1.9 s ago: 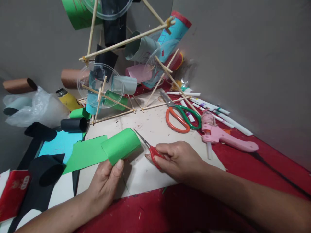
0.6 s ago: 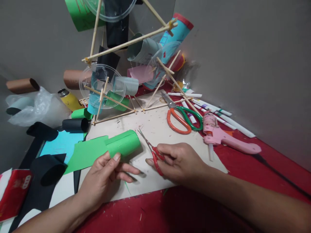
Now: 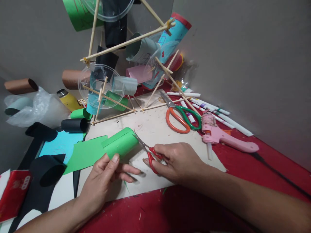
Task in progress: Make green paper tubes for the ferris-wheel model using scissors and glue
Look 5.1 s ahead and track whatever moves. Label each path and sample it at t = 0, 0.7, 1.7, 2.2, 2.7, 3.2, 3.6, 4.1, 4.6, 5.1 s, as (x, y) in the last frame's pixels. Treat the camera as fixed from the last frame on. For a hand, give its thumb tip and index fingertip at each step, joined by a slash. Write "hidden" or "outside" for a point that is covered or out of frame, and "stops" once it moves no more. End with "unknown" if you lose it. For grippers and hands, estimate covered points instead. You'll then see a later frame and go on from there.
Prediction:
green paper tube: (121, 144) (122, 146) (121, 146) (119, 144) (120, 144) (117, 143) (118, 142) (118, 142) (114, 141) (118, 143)
small red scissors: (150, 152) (150, 151) (151, 151) (150, 151) (152, 150) (151, 154) (150, 154) (150, 153) (150, 155) (148, 159)
left hand: (121, 154)/(116, 168) (125, 159)/(133, 158) (123, 157)/(133, 163) (122, 157)/(130, 169) (119, 154)/(122, 167) (106, 141)/(117, 150) (122, 151)/(111, 159) (116, 145)/(110, 156) (113, 149)/(114, 150) (110, 155)/(104, 135)
right hand: (151, 159)/(162, 164) (152, 158)/(160, 160) (154, 156)/(163, 164) (150, 158)/(163, 164) (151, 155)/(166, 165) (149, 162)/(165, 166) (148, 162)/(165, 167) (149, 161)/(164, 167) (149, 163)/(165, 169) (150, 167)/(162, 172)

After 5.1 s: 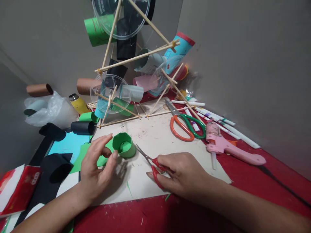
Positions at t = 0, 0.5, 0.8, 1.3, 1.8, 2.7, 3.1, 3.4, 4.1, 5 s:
green paper tube: (124, 146) (124, 146) (124, 146) (124, 146) (124, 146) (123, 141) (134, 155) (135, 158) (118, 151) (125, 157)
small red scissors: (152, 164) (147, 179) (147, 183) (147, 181) (148, 183) (157, 173) (173, 140) (168, 146) (172, 142) (166, 145)
left hand: (117, 156)/(113, 137) (137, 173)/(129, 188) (138, 175)/(128, 191) (135, 169)/(123, 186) (136, 170)/(127, 185) (116, 147)/(115, 152) (121, 155)/(124, 161) (125, 162)/(130, 167) (115, 165)/(107, 140) (129, 163)/(132, 143)
right hand: (154, 171)/(165, 177) (154, 184)/(159, 182) (156, 188)/(158, 183) (156, 187)/(158, 182) (158, 191)/(160, 186) (155, 182)/(167, 185) (162, 145)/(150, 141) (160, 152)/(144, 145) (161, 147)/(150, 144) (158, 152)/(146, 151)

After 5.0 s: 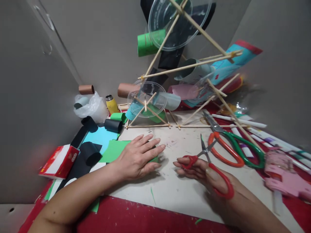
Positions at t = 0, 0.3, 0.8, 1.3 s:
green paper tube: (155, 159) (154, 160) (146, 156) (147, 150)
left hand: (159, 167)/(164, 148) (159, 168)/(163, 148) (153, 164)/(149, 142) (145, 150)/(144, 157)
right hand: (195, 164)/(177, 160) (196, 173)/(180, 161) (192, 160)/(179, 159) (196, 163)/(179, 160)

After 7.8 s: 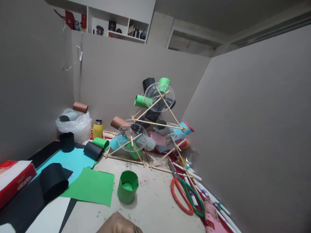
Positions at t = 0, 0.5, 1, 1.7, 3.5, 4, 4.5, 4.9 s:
small red scissors: hidden (141, 225) (158, 197) (158, 189) (157, 193) stops

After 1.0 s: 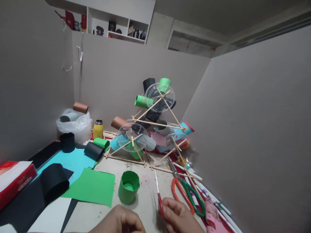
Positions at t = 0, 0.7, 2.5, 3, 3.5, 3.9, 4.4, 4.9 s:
green paper tube: (129, 187) (129, 187) (129, 187) (129, 187) (129, 187) (131, 184) outside outside
small red scissors: (159, 197) (159, 189) (158, 193) stops
left hand: outside outside outside outside outside (132, 197)/(137, 190) outside/(140, 232) outside
right hand: (158, 202)/(162, 215) (161, 196)/(166, 207) unknown

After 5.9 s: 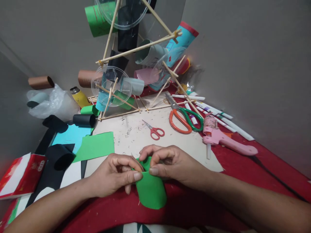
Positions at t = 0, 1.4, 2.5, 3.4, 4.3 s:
green paper tube: (151, 185) (154, 188) (157, 177) (158, 178) (159, 181)
left hand: (144, 177)/(142, 180) (145, 175)/(141, 182) (155, 161)/(149, 167) (155, 165)/(149, 170) (158, 176)/(150, 176)
right hand: (148, 173)/(153, 177) (150, 175)/(151, 179) (151, 154)/(153, 165) (151, 160)/(151, 164) (150, 164)/(158, 175)

